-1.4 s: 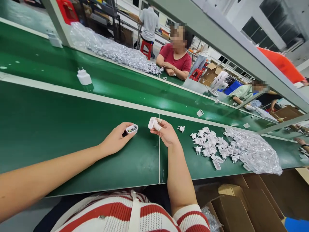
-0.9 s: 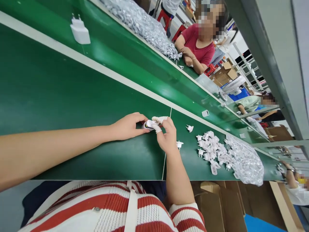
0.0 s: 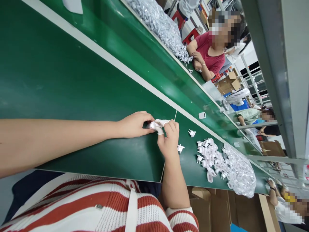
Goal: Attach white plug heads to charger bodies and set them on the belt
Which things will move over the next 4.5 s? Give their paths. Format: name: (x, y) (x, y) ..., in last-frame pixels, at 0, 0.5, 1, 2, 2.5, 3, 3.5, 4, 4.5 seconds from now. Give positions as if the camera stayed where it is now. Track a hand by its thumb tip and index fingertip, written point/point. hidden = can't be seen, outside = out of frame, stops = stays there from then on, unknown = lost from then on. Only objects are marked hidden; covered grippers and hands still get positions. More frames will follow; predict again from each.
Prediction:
white charger body: (151, 126) (150, 125) (156, 133) (138, 57) (132, 51) (135, 51) stops
white charger body: (202, 115) (202, 115) (202, 115) (202, 115) (202, 115) (202, 115) (165, 90) (146, 120) (149, 127)
white two-pin plug head: (154, 124) (153, 124) (161, 133) (140, 50) (132, 44) (136, 41) (136, 41) (136, 41) hidden
white two-pin plug head: (180, 149) (180, 149) (180, 149) (174, 124) (174, 123) (177, 124) (179, 125) (180, 129) (161, 131)
left hand: (155, 131)/(154, 127) (155, 130)/(153, 127) (157, 133)/(155, 126) (137, 66)/(129, 59) (133, 63)/(114, 41) (167, 97)/(167, 83) (175, 98)/(174, 93) (156, 132)/(156, 122) (155, 135)/(153, 132)
right hand: (161, 127)/(156, 124) (162, 130)/(155, 129) (160, 130)/(155, 125) (170, 122)/(172, 113) (169, 119)/(172, 116) (171, 119)/(172, 116) (173, 117)/(173, 117) (174, 121)/(174, 118) (159, 130)/(157, 123)

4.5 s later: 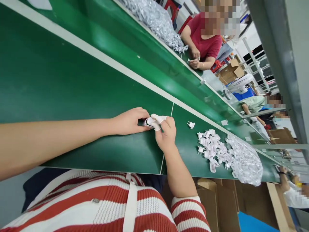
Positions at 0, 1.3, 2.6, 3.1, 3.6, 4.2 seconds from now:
white charger body: (148, 122) (150, 125) hidden (122, 41) stops
white two-pin plug head: (151, 121) (154, 124) hidden (121, 31) stops
white two-pin plug head: (191, 125) (191, 125) (182, 118) (169, 118) stops
right hand: (154, 122)/(151, 115) (152, 123)/(151, 119) (178, 122)/(184, 110) (167, 116)/(167, 111) (163, 117)/(164, 113) (164, 117)/(165, 114)

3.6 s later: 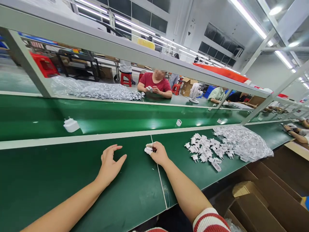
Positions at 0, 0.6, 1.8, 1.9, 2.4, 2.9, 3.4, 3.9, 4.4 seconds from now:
white charger body: (179, 122) (179, 122) (179, 122) (179, 122) (156, 128) (130, 165) (119, 164) stops
white two-pin plug head: (148, 150) (148, 149) (158, 141) (158, 141) (160, 141) (142, 151) (124, 161) (125, 161) (129, 161)
left hand: (124, 154)/(121, 148) (125, 155)/(125, 150) (150, 131)/(148, 128) (157, 127)/(152, 124) (147, 130)/(145, 125) (139, 168)/(137, 155) (138, 163)/(135, 162) stops
right hand: (146, 150)/(145, 146) (146, 149)/(146, 146) (156, 140)/(157, 138) (155, 140)/(157, 138) (154, 140)/(155, 138) (143, 148)/(143, 143) (135, 158)/(133, 154) (137, 158)/(133, 157) (138, 159)/(134, 158)

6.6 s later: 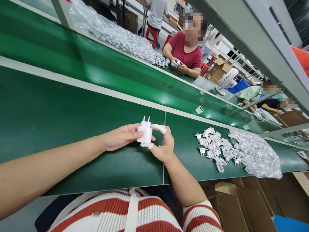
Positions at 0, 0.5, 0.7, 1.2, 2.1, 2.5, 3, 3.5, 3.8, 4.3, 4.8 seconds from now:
white charger body: (144, 135) (141, 138) (140, 139) (138, 141) (135, 137) (149, 139) (157, 105) (126, 69) (110, 73) stops
white charger body: (199, 110) (199, 110) (199, 110) (199, 110) (199, 110) (199, 110) (199, 110) (199, 110) (199, 110) (171, 105) (171, 124)
white two-pin plug head: (145, 125) (142, 127) (141, 128) (139, 130) (136, 122) (151, 131) (157, 101) (124, 64) (107, 65) stops
white two-pin plug head: hidden hidden hidden hidden hidden hidden (205, 137) (184, 125) (183, 121) (181, 122) (178, 120)
left hand: (145, 133)/(154, 131) (144, 136)/(148, 134) (143, 136)/(147, 135) (145, 135)/(144, 138) (145, 126)/(153, 131) (150, 133)/(150, 126) (138, 102)/(133, 99) (130, 80)/(115, 64) (163, 102)/(152, 89) (166, 107)/(158, 92) (167, 126)/(165, 120)
right hand: (142, 141)/(152, 126) (142, 142)/(147, 132) (141, 143)/(146, 132) (134, 154)/(141, 135) (148, 139)/(148, 130) (148, 136)/(150, 126) (187, 129)/(199, 129) (184, 127)/(185, 121) (182, 120)/(185, 115) (182, 118)/(181, 117) (177, 120)/(180, 116)

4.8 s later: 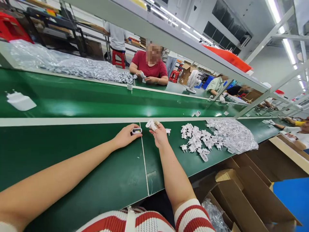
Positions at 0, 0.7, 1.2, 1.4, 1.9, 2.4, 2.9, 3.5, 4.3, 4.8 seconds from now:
white charger body: (137, 131) (118, 148) (121, 151) (121, 153) (123, 150) (118, 150) (114, 150) (114, 150) (84, 106) (71, 104)
white two-pin plug head: (150, 124) (115, 145) (122, 146) (117, 148) (112, 142) (102, 148) (100, 148) (107, 146) (79, 105) (66, 100)
white two-pin plug head: (168, 131) (168, 131) (168, 131) (168, 131) (168, 131) (168, 131) (168, 131) (168, 131) (154, 128) (155, 126)
left hand: (143, 134)/(141, 129) (124, 151)/(128, 147) (128, 158)/(128, 147) (127, 161)/(129, 141) (124, 157)/(127, 140) (124, 153)/(126, 151) (124, 153)/(125, 152) (126, 154)/(128, 148) (96, 108)/(90, 108) (137, 109)/(130, 101)
right hand: (150, 125)/(153, 121) (130, 143)/(125, 141) (128, 146)/(131, 142) (126, 148)/(129, 143) (130, 140)/(127, 137) (124, 148)/(118, 146) (126, 147)/(120, 146) (124, 149)/(121, 143) (155, 131)/(152, 123) (155, 128)/(155, 123)

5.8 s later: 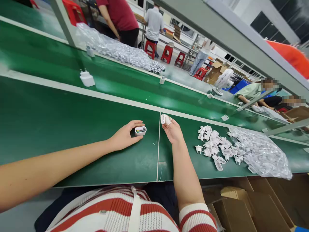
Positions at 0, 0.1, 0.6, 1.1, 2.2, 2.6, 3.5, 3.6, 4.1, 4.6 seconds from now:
white two-pin plug head: (164, 119) (157, 122) (136, 129) stops
left hand: (144, 137)/(142, 123) (143, 140)/(142, 125) (142, 136)/(142, 135) stops
right hand: (165, 116)/(165, 116) (157, 120)/(158, 118) (144, 130)/(139, 127) (147, 131)/(140, 131) (146, 130)/(142, 131) (145, 129)/(141, 128) (145, 131)/(141, 131) (144, 130)/(142, 130) (144, 129)/(141, 128) (146, 131)/(142, 131)

